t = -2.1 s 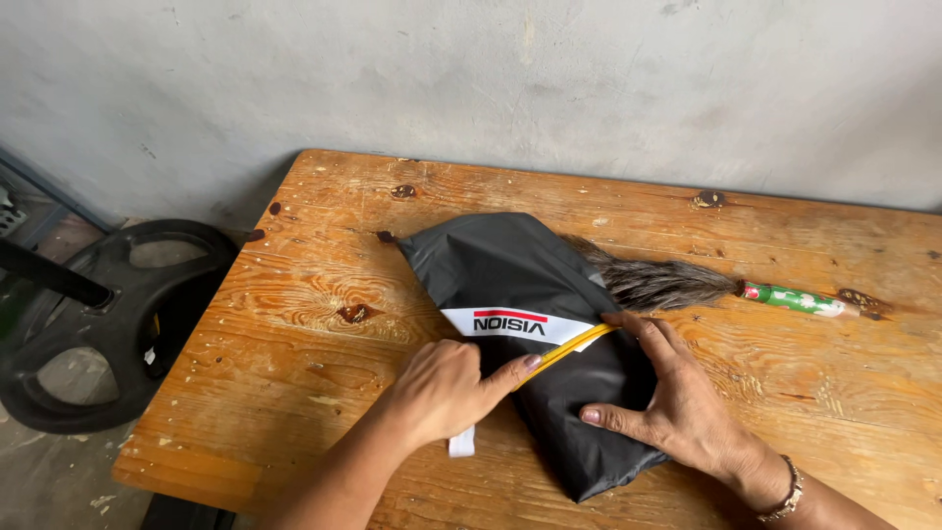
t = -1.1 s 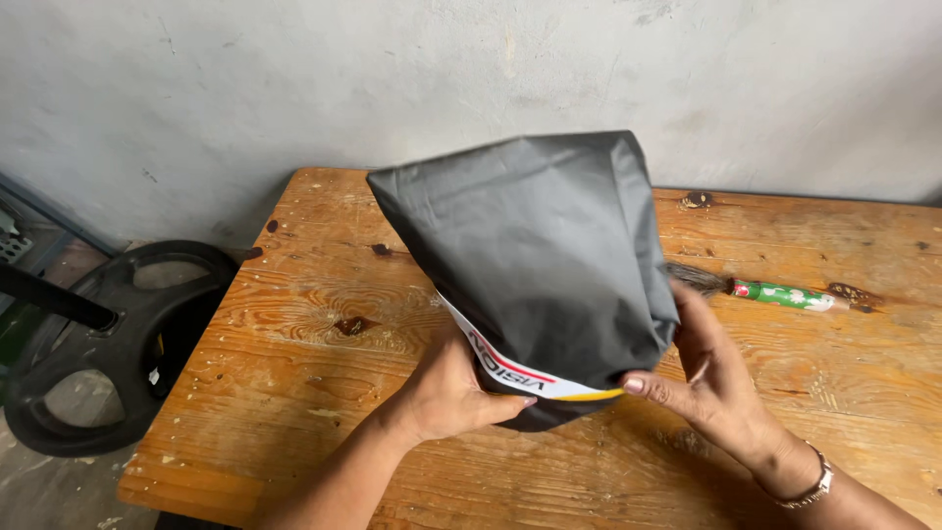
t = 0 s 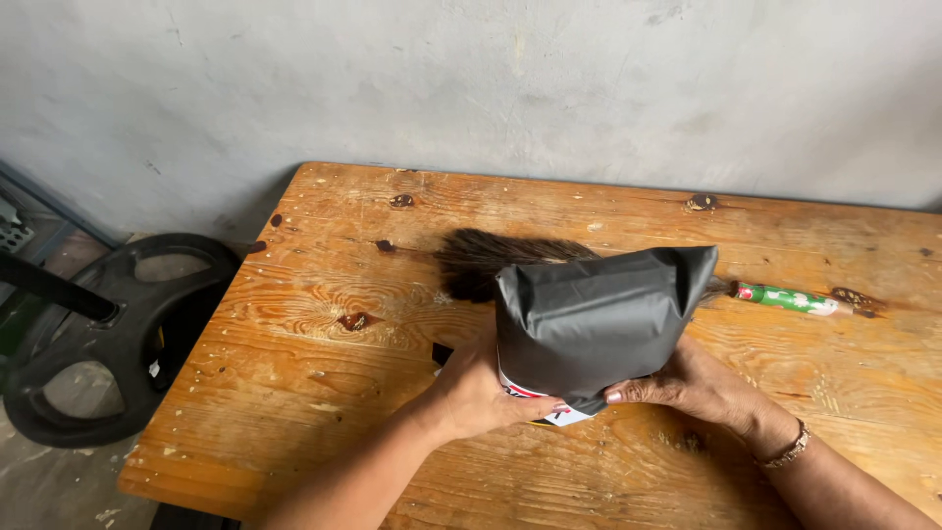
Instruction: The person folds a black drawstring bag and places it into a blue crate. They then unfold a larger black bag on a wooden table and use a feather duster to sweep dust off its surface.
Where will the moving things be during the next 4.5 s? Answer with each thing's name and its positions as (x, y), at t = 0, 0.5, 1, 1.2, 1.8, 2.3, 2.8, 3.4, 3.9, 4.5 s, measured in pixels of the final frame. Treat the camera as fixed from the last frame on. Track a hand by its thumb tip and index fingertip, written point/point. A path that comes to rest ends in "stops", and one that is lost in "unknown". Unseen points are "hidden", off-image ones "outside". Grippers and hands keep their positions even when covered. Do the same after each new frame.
filled black VISION pouch with yellow zipper: (589, 324) (585, 330) (569, 324) (582, 319) (577, 326) (570, 324) (557, 325) (545, 352) (546, 371) (542, 388)
left hand: (562, 411)/(541, 317) (564, 402)/(543, 313) (540, 372)/(514, 289) (553, 427)/(523, 295) (525, 423)/(530, 396) (547, 441)/(552, 427) (534, 424)/(540, 406) (558, 375)/(549, 349) (577, 391)/(551, 356) (642, 355)/(613, 310)
right hand: (611, 400)/(607, 325) (605, 399)/(595, 345) (624, 333)/(604, 360) (627, 327)/(632, 328) (591, 411)/(547, 351) (573, 391)/(566, 359) (593, 411)/(553, 348) (618, 396)/(570, 325) (662, 352)/(635, 345) (623, 343)/(611, 331)

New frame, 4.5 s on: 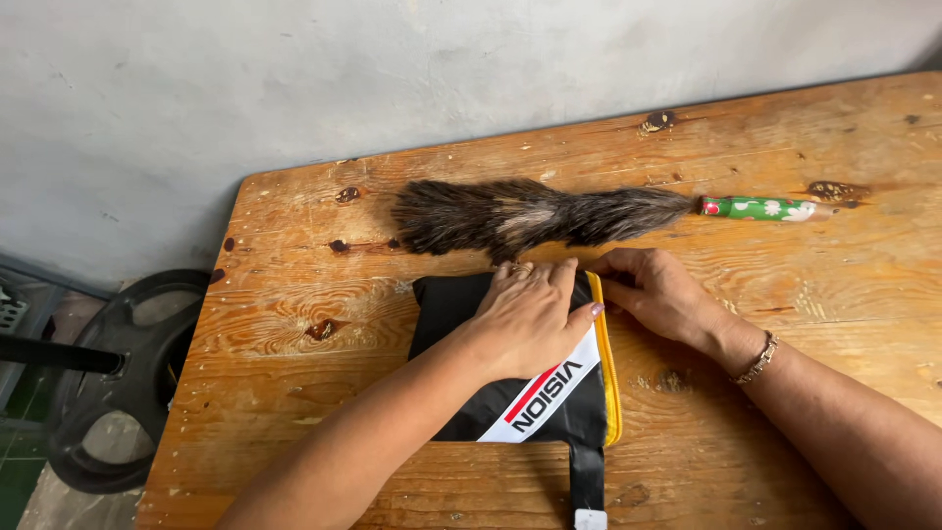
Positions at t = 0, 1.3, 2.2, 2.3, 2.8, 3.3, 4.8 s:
filled black VISION pouch with yellow zipper: (515, 361) (494, 363) (489, 371) (488, 371) (490, 373) (489, 372) (506, 391)
left hand: (600, 312)/(571, 267) (535, 260)/(528, 283) (550, 276)/(544, 289) (552, 277)/(548, 289) (554, 279)/(544, 281) (553, 268)/(530, 281) (570, 277)/(561, 286)
right hand: (594, 296)/(581, 286) (554, 363)/(578, 362) (549, 353)/(557, 379) (545, 359)/(561, 385) (546, 362)/(572, 385) (547, 359)/(575, 386) (580, 282)/(556, 261)

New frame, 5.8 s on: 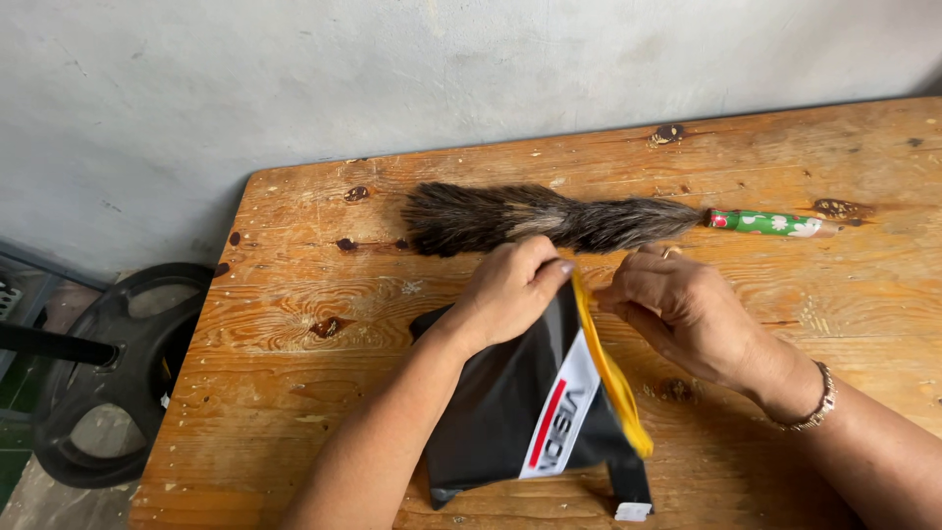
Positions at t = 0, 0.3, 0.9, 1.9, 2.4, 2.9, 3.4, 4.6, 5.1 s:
filled black VISION pouch with yellow zipper: (518, 386) (478, 353) (517, 352) (569, 354) (587, 289) (604, 308) (633, 356) (538, 385) (538, 389)
left hand: (569, 276)/(558, 282) (486, 231)/(468, 249) (538, 287)/(537, 244) (536, 328)/(489, 305) (542, 345)/(525, 251) (604, 352)/(564, 272) (621, 340)/(573, 362) (581, 324)/(584, 285) (576, 330)/(583, 287)
right hand: (605, 310)/(604, 316) (615, 356)/(634, 366) (580, 351)/(588, 268) (567, 334)/(589, 324) (609, 353)/(604, 275) (667, 271)/(650, 249) (664, 246)/(684, 285) (551, 407)/(578, 313) (549, 412)/(582, 314)

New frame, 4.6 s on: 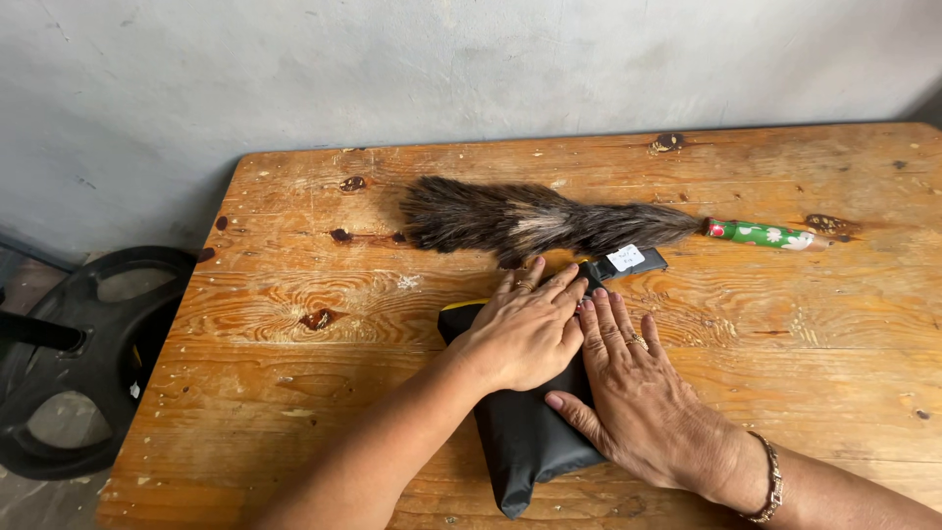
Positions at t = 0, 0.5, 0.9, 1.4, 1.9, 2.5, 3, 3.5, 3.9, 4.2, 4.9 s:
filled black VISION pouch with yellow zipper: (537, 386) (536, 389) (535, 391) (535, 390) (549, 353) (656, 425) outside outside outside outside outside
left hand: (584, 326)/(585, 287) (577, 333)/(584, 289) (576, 333)/(585, 288) (576, 333)/(586, 289) (573, 293)/(533, 282) (683, 352)/(619, 319) outside outside outside outside outside
right hand: (550, 409)/(581, 315) (547, 414)/(584, 316) (546, 415)/(584, 315) (546, 415)/(586, 315) (576, 371)/(635, 334) (701, 455)/(688, 393) outside outside outside outside outside

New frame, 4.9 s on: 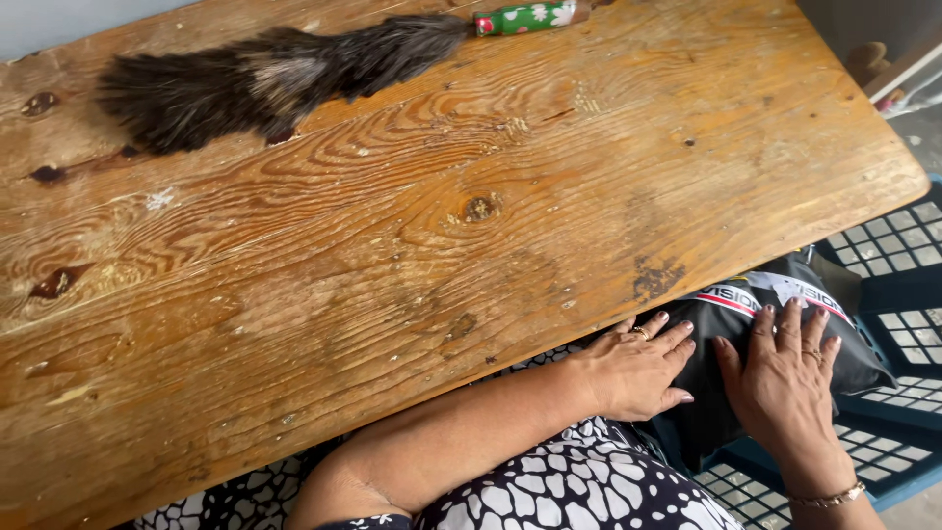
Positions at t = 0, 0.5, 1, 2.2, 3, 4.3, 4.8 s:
filled black VISION pouch with yellow zipper: (709, 361) (732, 361) (706, 350) (719, 360) (711, 359) hidden hidden
left hand: (692, 405)/(694, 349) (731, 419)/(751, 347) (731, 437)/(757, 361) (731, 427)/(730, 362) (717, 390)/(731, 339) (526, 469)/(512, 460) (296, 455)/(307, 457)
right hand: (718, 352)/(769, 316) (769, 375)/(805, 339) (734, 369)/(762, 331) (815, 335)/(843, 336) (735, 374)/(763, 338) unknown

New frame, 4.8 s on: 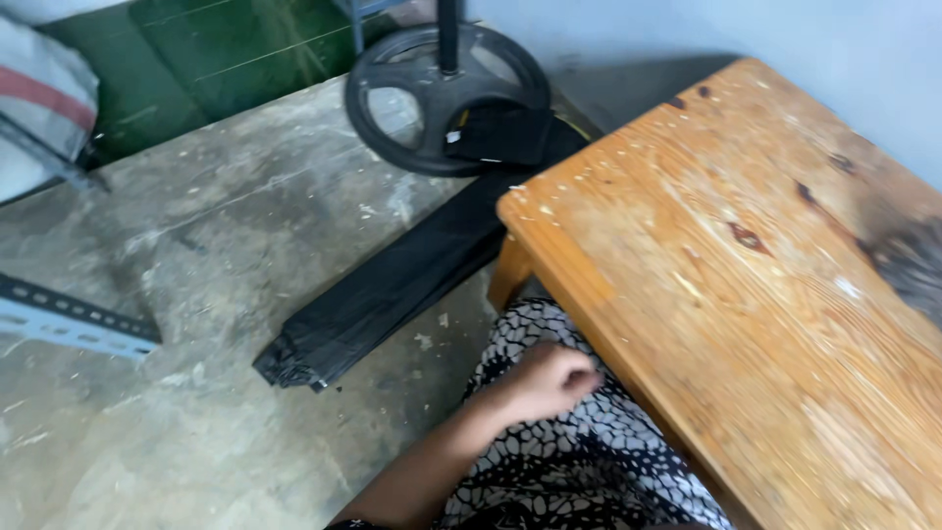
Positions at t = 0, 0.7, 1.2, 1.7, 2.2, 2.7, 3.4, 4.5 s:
long folded black waterproof fabric: (412, 272) (412, 272) (342, 304) (367, 303) (393, 285) (433, 241) (393, 273) (480, 159)
flat empty black pouch with yellow zipper: (503, 135) (503, 135) (503, 135) (503, 135) (503, 135) (503, 135) (312, 186) (363, 98)
left hand: (589, 388)/(583, 395) (376, 338)/(342, 296) (397, 318)/(381, 294) (418, 332)/(412, 337) (400, 272)/(405, 281) (433, 205)/(426, 188) (427, 282)/(401, 288) (436, 243)/(446, 256)

